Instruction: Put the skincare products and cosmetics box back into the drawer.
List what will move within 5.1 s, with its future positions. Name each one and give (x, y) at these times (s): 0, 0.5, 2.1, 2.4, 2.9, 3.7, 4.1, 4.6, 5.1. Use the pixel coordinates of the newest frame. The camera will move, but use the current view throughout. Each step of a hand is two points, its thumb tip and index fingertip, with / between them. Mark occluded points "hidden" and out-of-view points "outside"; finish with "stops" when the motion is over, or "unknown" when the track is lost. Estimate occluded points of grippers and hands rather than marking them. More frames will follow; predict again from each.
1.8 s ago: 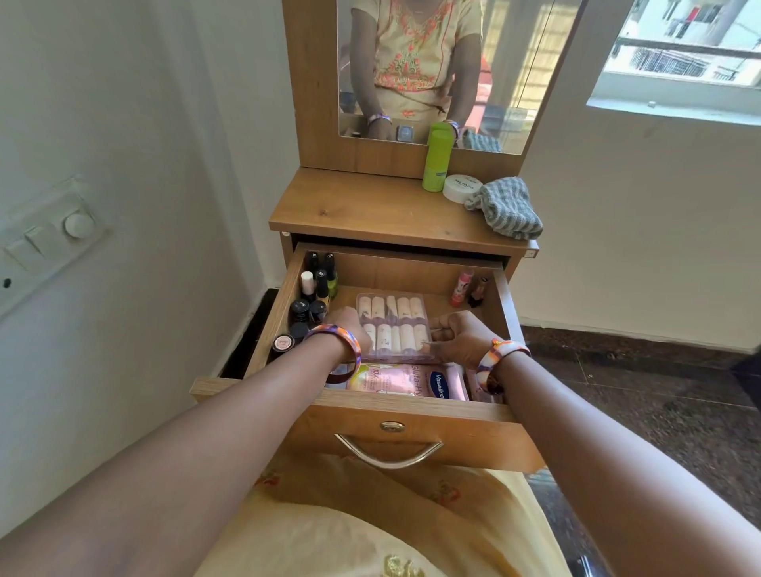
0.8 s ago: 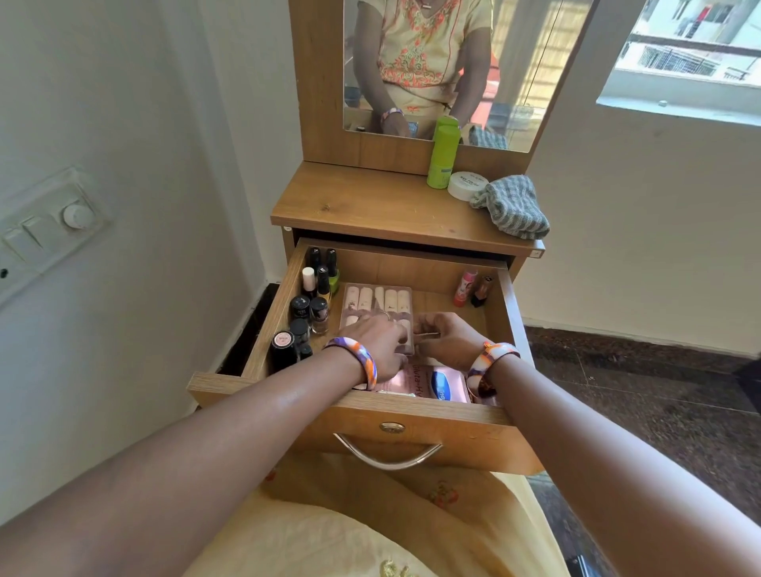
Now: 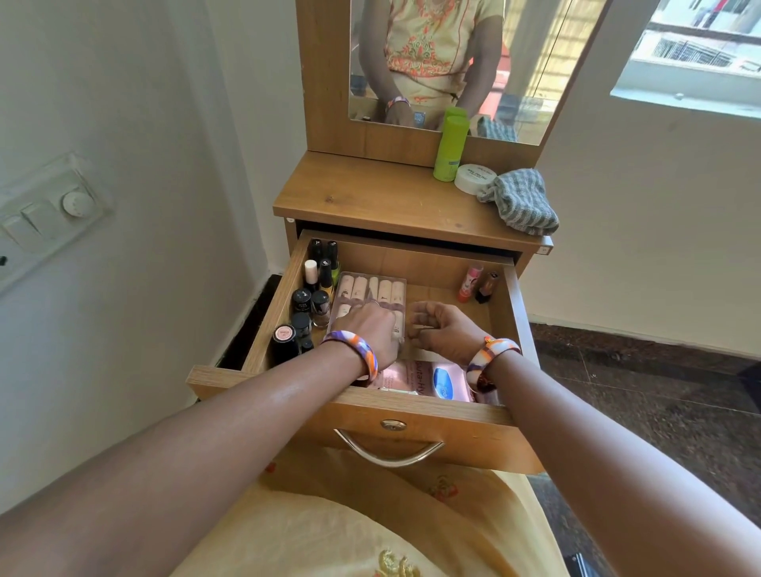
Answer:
clear cosmetics box of cream-colored tubes: (369, 303) (383, 287) stops
lime green bottle: (451, 146) (451, 146) (423, 226) (433, 287) (432, 284) (452, 285) (452, 277) stops
round white cream jar: (474, 178) (474, 178) (459, 245) (462, 300) (445, 320) stops
left hand: (394, 331)/(383, 323) (429, 257)/(429, 262) (439, 218)/(420, 183) (445, 290)/(438, 258) (433, 287)/(430, 250) (440, 299)/(433, 298) (448, 292)/(433, 298) (427, 292)/(431, 293) (427, 299)/(432, 302)
right hand: (415, 338)/(402, 312) (454, 257)/(429, 255) (478, 281)/(475, 250) (449, 317)/(457, 295) (435, 334)/(445, 315) (439, 339)/(444, 320) (433, 343)/(445, 316) (433, 340)/(430, 310) (435, 320)/(435, 304)

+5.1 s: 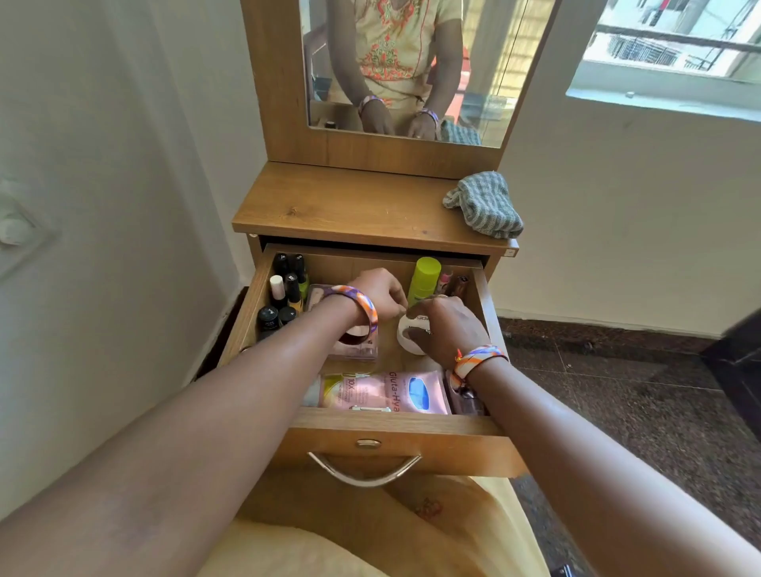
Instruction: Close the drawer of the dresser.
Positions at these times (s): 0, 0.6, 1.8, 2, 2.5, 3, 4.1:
wooden drawer with metal handle: (369, 432) (368, 432) (374, 328) (374, 305) (377, 273) stops
left hand: (399, 307)/(404, 310) (365, 394)/(356, 373) (380, 313)/(383, 287) (380, 280)/(382, 226) (371, 240)/(368, 192) (361, 240)/(367, 193) (354, 237)/(366, 198)
right hand: (408, 329)/(408, 312) (455, 340)/(487, 341) (394, 312)/(401, 299) (403, 279)/(403, 254) (417, 251)/(407, 203) (414, 249)/(407, 200) (417, 247)/(413, 200)

